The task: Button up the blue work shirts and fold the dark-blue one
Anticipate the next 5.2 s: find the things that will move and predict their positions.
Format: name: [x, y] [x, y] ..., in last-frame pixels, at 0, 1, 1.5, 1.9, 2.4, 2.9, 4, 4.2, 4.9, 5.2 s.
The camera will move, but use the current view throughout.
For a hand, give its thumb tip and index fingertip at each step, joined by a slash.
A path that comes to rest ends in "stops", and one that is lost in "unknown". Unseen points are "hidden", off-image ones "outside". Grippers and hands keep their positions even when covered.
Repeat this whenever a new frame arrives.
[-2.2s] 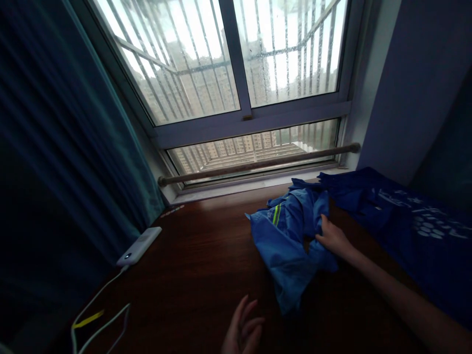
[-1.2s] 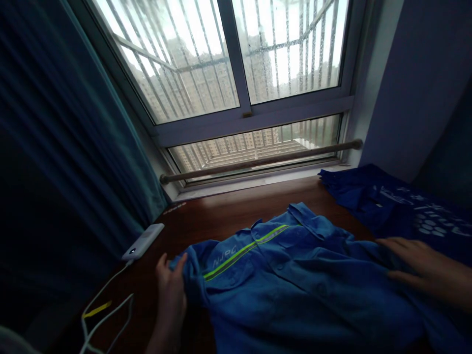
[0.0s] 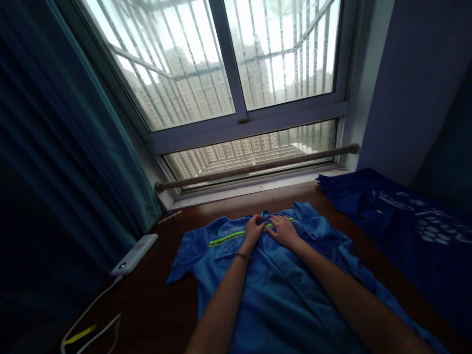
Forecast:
light-blue work shirt with thin green stripe: [273, 275] [272, 274] [273, 275] [273, 274] [272, 275] [273, 275] [274, 274] [274, 273] [269, 258] [268, 257]
left hand: [267, 222]/[264, 220] [262, 222]/[259, 219] [264, 225]/[259, 224] [260, 221]/[253, 224] [262, 227]/[259, 222] [262, 229]/[261, 226] [263, 232]/[255, 230] [256, 228]/[253, 229] [251, 213]/[250, 212] [265, 218]/[265, 225]
right hand: [267, 229]/[269, 219] [264, 226]/[262, 224] [265, 227]/[266, 226] [265, 226]/[266, 228] [264, 226]/[262, 225] [267, 225]/[265, 225] [283, 196]/[285, 196] [275, 202]/[278, 199] [269, 224]/[269, 228] [269, 222]/[268, 226]

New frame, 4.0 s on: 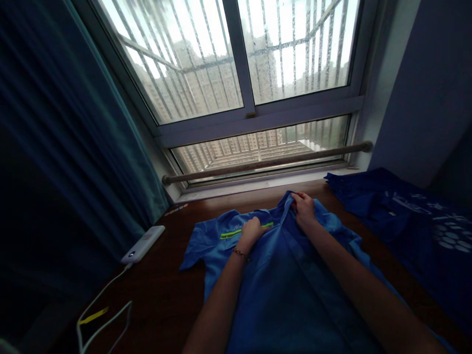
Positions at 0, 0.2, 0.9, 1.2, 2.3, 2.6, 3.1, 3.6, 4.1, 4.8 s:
light-blue work shirt with thin green stripe: [279, 271] [279, 271] [274, 256] [273, 255] [274, 257] [274, 258] [274, 256] [275, 256] [278, 254] [273, 243]
left hand: [269, 229]/[260, 227] [261, 225]/[258, 226] [257, 210]/[256, 208] [271, 216]/[271, 222] [270, 219]/[267, 220] [271, 223]/[266, 219] [270, 221]/[265, 216] [280, 218]/[277, 221] [297, 242]/[292, 243] [286, 233]/[282, 234]
right hand: [291, 194]/[293, 193] [282, 199]/[285, 197] [275, 221]/[275, 226] [275, 220]/[274, 223] [273, 224]/[271, 225] [273, 224]/[271, 226] [274, 223]/[273, 225] [283, 212]/[281, 212] [288, 204]/[289, 205] [289, 236]/[282, 236]

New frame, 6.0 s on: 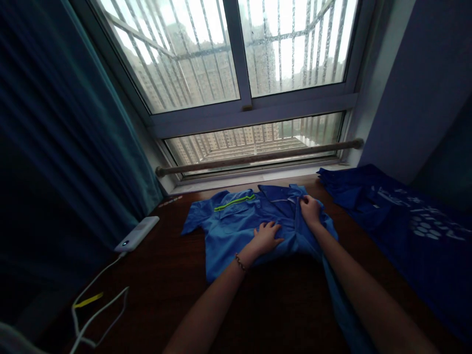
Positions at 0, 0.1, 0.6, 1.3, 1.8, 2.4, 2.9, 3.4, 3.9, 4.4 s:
left hand: [283, 239]/[282, 224] [272, 234]/[276, 230] [253, 212]/[256, 206] [263, 230]/[259, 232] [266, 230]/[263, 237] [267, 237]/[269, 238] [273, 239]/[270, 221] [251, 214]/[245, 231] [278, 233]/[273, 239] [269, 226]/[263, 223]
right hand: [299, 198]/[298, 200] [298, 195]/[299, 195] [285, 199]/[284, 197] [268, 236]/[264, 235] [269, 235]/[269, 240] [273, 233]/[275, 235] [291, 208]/[289, 213] [309, 186]/[316, 198] [296, 193]/[300, 204] [297, 198]/[302, 196]

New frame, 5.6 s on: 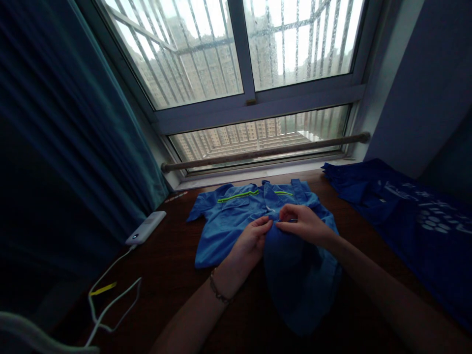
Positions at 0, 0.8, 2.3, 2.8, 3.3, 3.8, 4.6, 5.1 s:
light-blue work shirt with thin green stripe: [273, 232] [273, 233] [268, 219] [270, 222] [265, 226] [264, 228] [146, 205] hidden
left hand: [275, 223]/[273, 219] [271, 219]/[269, 216] [199, 193]/[194, 188] [214, 230]/[213, 214] unknown

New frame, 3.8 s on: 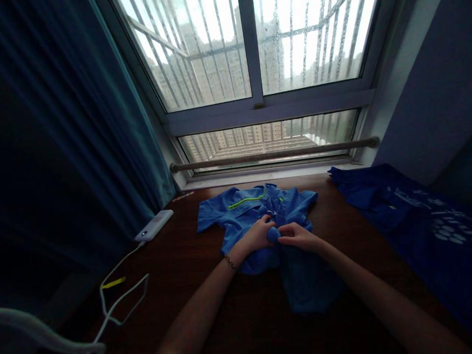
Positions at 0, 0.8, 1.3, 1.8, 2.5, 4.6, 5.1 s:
light-blue work shirt with thin green stripe: [270, 230] [157, 203] hidden hidden [158, 230] stops
dark-blue work shirt with wide reflective stripe: [418, 223] [418, 223] [418, 223] [440, 234] [350, 248] [293, 273] [293, 270]
left hand: [277, 244]/[278, 229] [145, 202]/[135, 199] unknown
right hand: [277, 240]/[273, 239] [314, 192]/[307, 201] [322, 187]/[320, 187] [368, 206]/[367, 207] [308, 208]/[311, 216] [313, 240]/[308, 226] [276, 225]/[274, 221]

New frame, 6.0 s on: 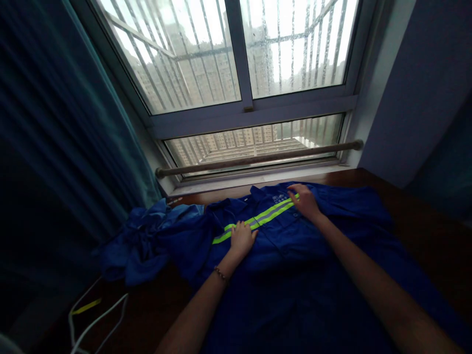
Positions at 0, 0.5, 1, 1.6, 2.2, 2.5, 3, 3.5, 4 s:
dark-blue work shirt with wide reflective stripe: [289, 265] [287, 264] [285, 255] [287, 259] stops
left hand: [255, 230]/[247, 220] [263, 222]/[265, 212] [270, 213]/[268, 217] [271, 213]/[269, 215] [268, 212]/[268, 217] [268, 212]/[269, 217] [269, 215]/[272, 218] [269, 215]/[272, 211] [267, 217]/[273, 214]
right hand: [294, 194]/[291, 189] [278, 214]/[278, 207] [272, 216]/[271, 217] [271, 217]/[269, 218] [271, 215]/[271, 218] [272, 213]/[273, 216] [274, 214]/[275, 214] [273, 215]/[271, 214] [274, 215]/[273, 217]

